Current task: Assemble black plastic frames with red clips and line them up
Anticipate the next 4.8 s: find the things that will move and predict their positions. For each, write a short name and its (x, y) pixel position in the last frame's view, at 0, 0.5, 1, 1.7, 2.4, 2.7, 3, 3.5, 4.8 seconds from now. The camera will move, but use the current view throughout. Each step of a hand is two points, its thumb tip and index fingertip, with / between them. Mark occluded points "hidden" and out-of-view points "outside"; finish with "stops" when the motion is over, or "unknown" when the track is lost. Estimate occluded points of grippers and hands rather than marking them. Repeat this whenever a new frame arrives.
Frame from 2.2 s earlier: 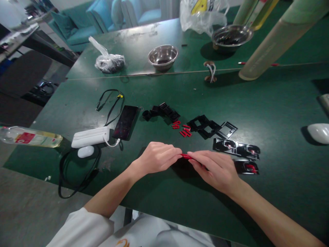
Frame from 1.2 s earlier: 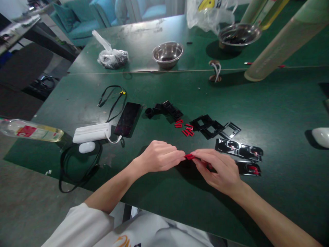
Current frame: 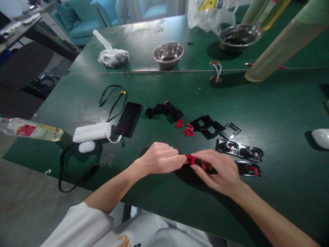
left hand: (185, 160)/(183, 159) (185, 161)/(184, 160) (186, 175)/(181, 151) (185, 167)/(183, 151) (182, 168)/(180, 151) (182, 167)/(180, 151) (180, 164)/(179, 151) stops

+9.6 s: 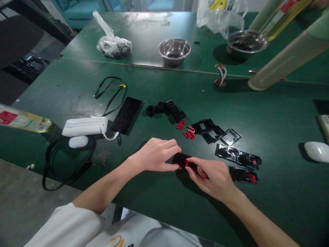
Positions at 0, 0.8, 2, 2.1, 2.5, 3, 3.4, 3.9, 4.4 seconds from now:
red plastic clip: (187, 163) (187, 163) (190, 163) (191, 163) (196, 164) (196, 163) (197, 165) stops
left hand: (180, 164)/(177, 153) (180, 164)/(177, 153) (180, 162)/(181, 152) (181, 162)/(183, 151) (186, 163)/(190, 152) (187, 165)/(190, 152) (188, 164)/(189, 152) (186, 162)/(190, 151) (186, 162)/(191, 152)
right hand: (188, 167)/(187, 161) (188, 166)/(188, 161) (191, 167)/(189, 161) (191, 167)/(191, 161) (194, 167)/(195, 163) (197, 166)/(197, 161) (199, 168)/(200, 162) (198, 169)/(200, 165) (196, 170)/(197, 166)

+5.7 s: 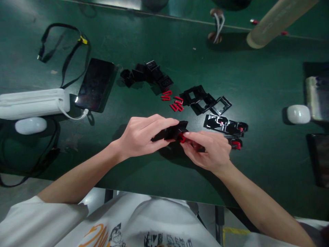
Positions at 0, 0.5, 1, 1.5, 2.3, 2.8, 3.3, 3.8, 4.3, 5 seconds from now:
black plastic frame housing: (174, 131) (173, 131) (174, 132) (173, 132) (174, 131) (175, 133) (175, 133) (176, 134) (176, 133) (180, 136)
red plastic clip: (183, 139) (183, 138) (183, 137) (182, 138) (184, 135) (182, 136) (179, 136) (175, 135) (176, 133) (178, 136)
right hand: (181, 140)/(183, 136) (181, 140)/(183, 135) (181, 142)/(184, 137) (181, 141)/(185, 136) (191, 146)/(190, 137) (165, 188)/(177, 182) (166, 177)/(175, 176) (162, 172)/(171, 172) (162, 171)/(171, 171) (161, 171)/(169, 168)

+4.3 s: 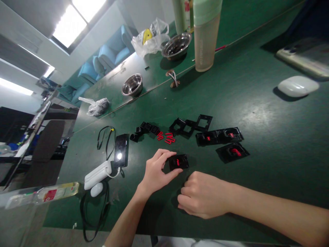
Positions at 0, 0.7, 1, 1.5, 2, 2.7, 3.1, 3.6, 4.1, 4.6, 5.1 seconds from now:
black plastic frame housing: (178, 162) (181, 162) (190, 161) (205, 157) (205, 152) (207, 152) (210, 152) (214, 150) (220, 148) (225, 144) (225, 144)
red plastic clip: (178, 162) (180, 163) (190, 162) (205, 158) (207, 152) (209, 152) (209, 152) (213, 150) (219, 149) (225, 145) (225, 144)
black frame with red clip: (232, 152) (232, 152) (232, 152) (232, 152) (236, 153) (236, 153) (237, 153) (241, 150) (244, 148) (250, 144) (250, 144)
black frame with red clip: (207, 139) (207, 139) (207, 139) (207, 139) (207, 139) (208, 138) (210, 138) (214, 137) (221, 134) (224, 131) (222, 131)
black frame with red clip: (230, 135) (230, 135) (230, 135) (230, 135) (231, 135) (230, 135) (230, 136) (233, 135) (237, 133) (241, 129) (240, 129)
left hand: (180, 169)/(176, 154) (175, 169)/(176, 157) (185, 167)/(187, 156) (203, 166)/(200, 154) (205, 161)/(200, 144) (226, 163)/(207, 128) (230, 164)/(209, 125) (233, 160)/(214, 125) (237, 156)/(217, 124) (243, 151)/(221, 121) (246, 155)/(219, 121)
right hand: (179, 205)/(189, 203) (179, 205)/(188, 200) (178, 206)/(186, 201) (178, 205)/(184, 200) (178, 205)/(185, 200) (179, 206)/(187, 203) (179, 207)/(188, 203) (180, 208)/(189, 204) (181, 211)/(192, 209) (181, 211)/(192, 209) (181, 208)/(192, 207)

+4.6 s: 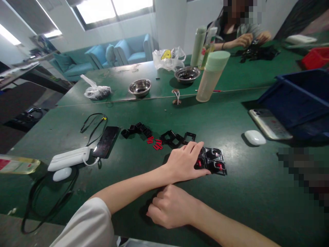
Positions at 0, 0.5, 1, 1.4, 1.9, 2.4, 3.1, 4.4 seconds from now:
black plastic frame housing: (200, 163) (200, 163) (198, 164) (198, 164) (198, 164) (198, 164) (194, 163) (186, 160)
red plastic clip: (199, 164) (200, 163) (200, 163) (200, 163) (200, 163) (200, 163) (196, 163) (189, 159)
black frame with red clip: (217, 167) (217, 167) (212, 166) (212, 166) (212, 166) (212, 166) (210, 162) (207, 160)
black frame with red clip: (203, 152) (201, 152) (197, 151) (197, 151) (197, 151) (197, 151) (191, 150) (185, 148)
black frame with red clip: (214, 154) (214, 154) (208, 152) (208, 152) (208, 152) (208, 152) (207, 150) (203, 148)
left hand: (211, 172)/(203, 143) (213, 175)/(202, 142) (187, 161)/(186, 146) (150, 152)/(150, 149) (148, 150)/(149, 149) (149, 150)/(149, 149) (149, 151)/(149, 150) (147, 150)/(144, 152)
right hand: (147, 212)/(158, 212) (149, 209)/(158, 210) (210, 150)/(205, 156) (230, 123)/(225, 135) (216, 124)/(213, 135) (214, 161)/(234, 163) (206, 165)/(208, 145) (193, 124)/(201, 115)

